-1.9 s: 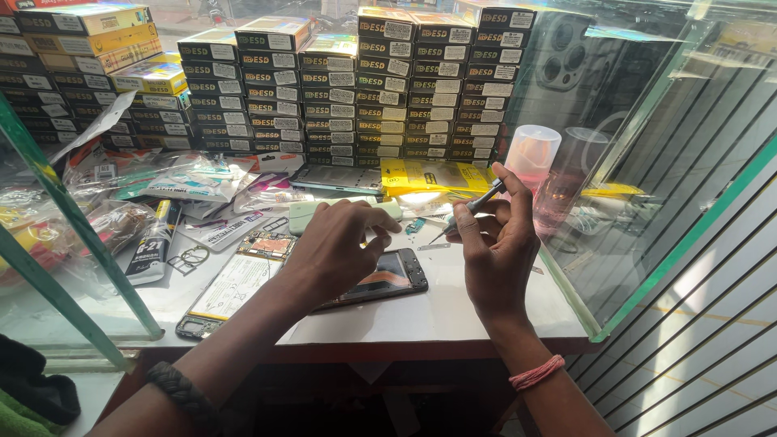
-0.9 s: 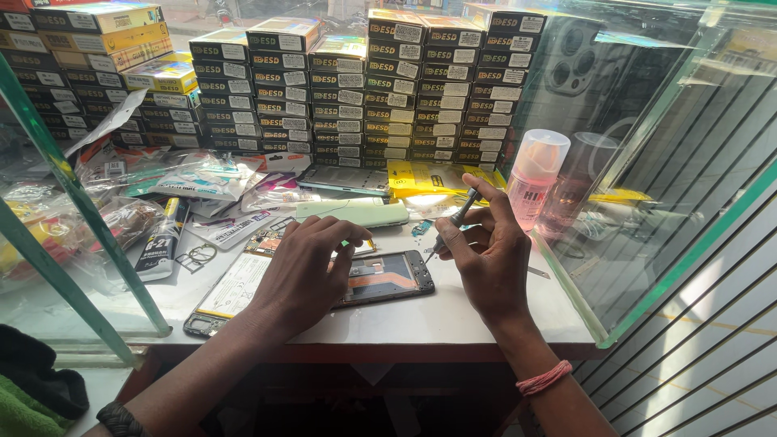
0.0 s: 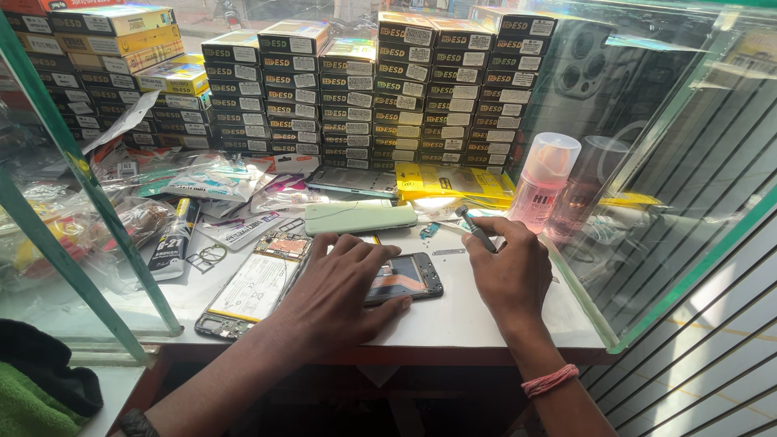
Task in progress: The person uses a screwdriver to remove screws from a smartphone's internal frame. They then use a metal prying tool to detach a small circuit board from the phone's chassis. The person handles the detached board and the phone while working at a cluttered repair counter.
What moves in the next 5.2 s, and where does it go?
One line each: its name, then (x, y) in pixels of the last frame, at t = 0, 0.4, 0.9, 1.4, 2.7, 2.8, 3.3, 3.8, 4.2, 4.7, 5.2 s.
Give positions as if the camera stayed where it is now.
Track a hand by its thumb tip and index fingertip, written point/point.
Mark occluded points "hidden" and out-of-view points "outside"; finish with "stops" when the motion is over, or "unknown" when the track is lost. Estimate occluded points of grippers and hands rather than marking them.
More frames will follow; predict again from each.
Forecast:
dark precision screwdriver: (477, 232) (466, 240) (458, 239) stops
thin flat metal prying tool: (450, 251) (450, 251) (450, 251) (457, 266) (469, 263) (471, 258) (441, 267) (449, 292) (442, 295) (440, 297) (435, 297)
left hand: (407, 304)/(392, 253) (395, 314)/(393, 273) (395, 316)/(393, 275) (395, 316)/(392, 277) (396, 314)/(393, 274) stops
right hand: (469, 240)/(479, 225) (466, 249)/(467, 235) (462, 255)/(457, 246) (472, 273)/(477, 269) (481, 270)/(480, 238) (479, 267)/(471, 246) (447, 267)/(445, 265) (456, 303)/(449, 288) (451, 308)/(442, 292) stops

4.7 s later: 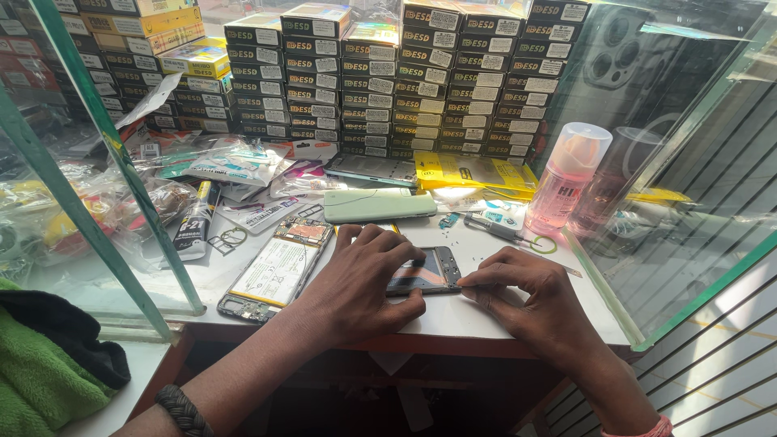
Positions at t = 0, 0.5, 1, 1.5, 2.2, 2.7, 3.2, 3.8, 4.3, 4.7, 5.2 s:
thin flat metal prying tool: (459, 286) (454, 287) (455, 287) (458, 282) (462, 275) (467, 275) (449, 258) (444, 265) (455, 254) (464, 246) (474, 236)
left hand: (417, 298)/(414, 261) (415, 297)/(412, 260) (412, 294)/(414, 258) (414, 297)/(414, 260) (415, 302)/(415, 267) (416, 302)/(416, 266) (425, 306)/(417, 267) (425, 306)/(417, 271) (424, 307)/(418, 276) (425, 306)/(411, 285) (422, 305)/(417, 269)
right hand: (470, 298)/(462, 283) (470, 302)/(461, 286) (478, 302)/(459, 291) (471, 304)/(459, 295) (470, 286)/(467, 275) (476, 281)/(473, 269) (454, 263)/(452, 249) (450, 267)/(451, 257) (435, 273)/(445, 269) (438, 268)/(445, 267) (482, 243)/(480, 236)

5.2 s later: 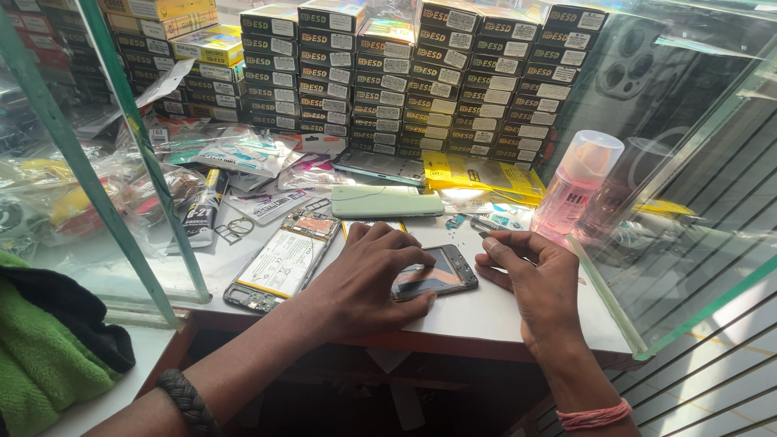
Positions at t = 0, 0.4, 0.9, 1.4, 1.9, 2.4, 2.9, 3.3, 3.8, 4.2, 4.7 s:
black phone chassis with orange flex cable: (414, 274) (411, 272) (416, 252) (407, 257) (409, 258) (405, 259) stops
thin flat metal prying tool: (484, 237) (489, 234) (497, 229) (474, 238) (476, 239) (472, 239) stops
left hand: (430, 302)/(426, 267) (426, 306)/(429, 247) (418, 285)/(447, 213) (439, 300)/(435, 221) (442, 303)/(435, 222) (441, 301)/(433, 225) stops
right hand: (491, 244)/(489, 237) (493, 238)/(492, 234) (505, 231)/(497, 227) (483, 245)/(478, 242) (479, 246)/(478, 240) (474, 244)/(475, 236) (475, 240)/(470, 234) (475, 242)/(470, 233) (480, 241)/(474, 233) (484, 245)/(474, 241) (477, 246)/(473, 238)

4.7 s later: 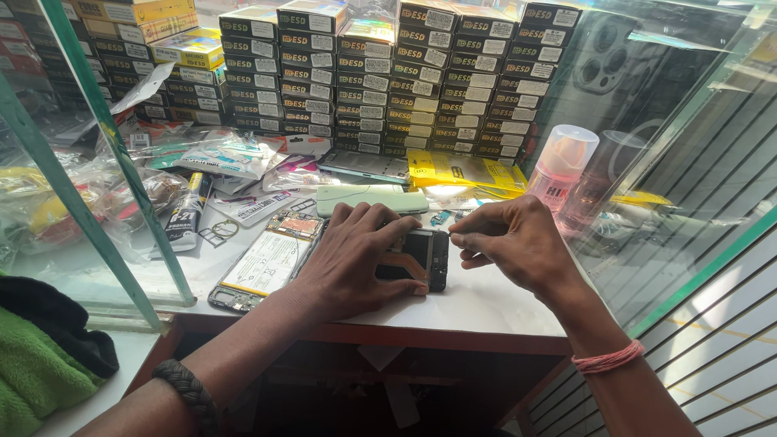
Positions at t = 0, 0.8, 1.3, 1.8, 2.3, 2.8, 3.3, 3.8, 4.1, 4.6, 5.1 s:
black phone chassis with orange flex cable: (386, 257) (386, 256) (387, 254) (385, 254) (379, 259) (373, 243) stops
left hand: (420, 298)/(415, 224) (416, 299)/(415, 227) (418, 294)/(417, 222) (421, 294)/(416, 221) (422, 293)/(423, 231) (420, 280)/(408, 218) (418, 279)/(418, 203) (432, 280)/(421, 193) (432, 280)/(420, 196) (433, 283)/(414, 199) (431, 283)/(414, 204)
right hand: (458, 241)/(454, 233) (460, 243)/(452, 237) (463, 242)/(452, 235) (460, 236)/(451, 234) (453, 238)/(446, 236) (453, 238)/(447, 233) (453, 245)/(441, 234) (456, 242)/(452, 240) (453, 245)/(450, 242) (448, 249)/(446, 244) (448, 249)/(444, 245)

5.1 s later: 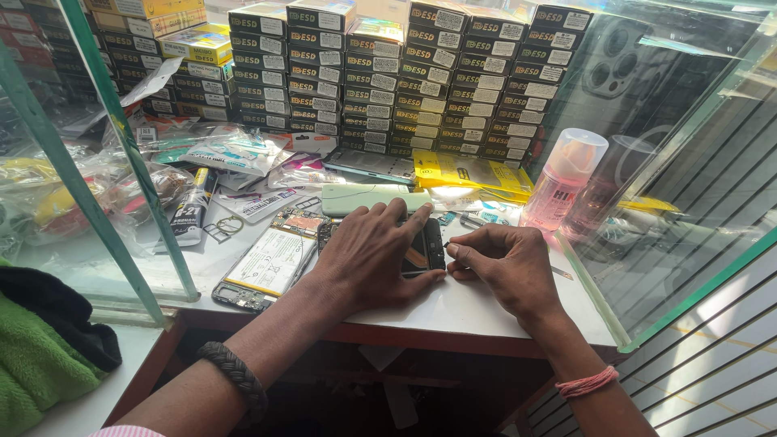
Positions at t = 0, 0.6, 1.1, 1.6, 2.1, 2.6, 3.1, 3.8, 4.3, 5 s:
dark precision screwdriver: (474, 221) (474, 221) (474, 221) (474, 221) (474, 221) (474, 221) (474, 221) (474, 221) (474, 221) (488, 226)
black phone chassis with orange flex cable: (382, 248) (382, 246) (383, 247) (383, 247) (384, 247) (382, 248) (386, 247) (388, 247) (384, 247) (393, 262)
thin flat metal prying tool: (446, 245) (444, 247) (443, 248) (446, 249) (449, 249) (448, 251) (450, 249) (451, 248) (452, 245) (484, 254)
left hand: (438, 285)/(421, 204) (435, 281)/(418, 209) (437, 281)/(419, 212) (434, 282)/(423, 213) (436, 289)/(425, 214) (433, 297)/(429, 217) (437, 296)/(434, 216) (440, 296)/(436, 214) (437, 292)/(430, 211) (451, 300)/(416, 237)
right hand: (455, 251)/(451, 246) (447, 251)/(447, 242) (448, 247)/(449, 242) (457, 252)/(453, 247) (463, 251)/(452, 250) (465, 253)/(454, 251) (468, 251)/(454, 251) (469, 251)/(456, 250) (465, 250)/(458, 243) (497, 241)/(501, 223)

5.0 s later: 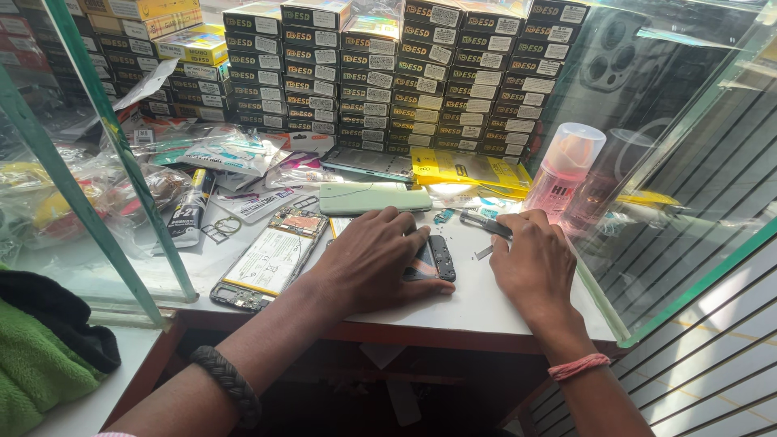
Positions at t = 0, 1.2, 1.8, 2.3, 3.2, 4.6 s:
dark precision screwdriver: (488, 225) (477, 222) (477, 222) (477, 223) (468, 225) (470, 221)
left hand: (451, 299)/(415, 236) (448, 296)/(421, 251) (450, 298)/(417, 252) (450, 298)/(418, 254) (450, 297)/(419, 251) (452, 297)/(421, 246)
right hand: (497, 239)/(501, 221) (464, 240)/(493, 185) (464, 241)/(493, 182) (463, 242)/(493, 185) (454, 239)/(475, 192) (455, 234)/(471, 190)

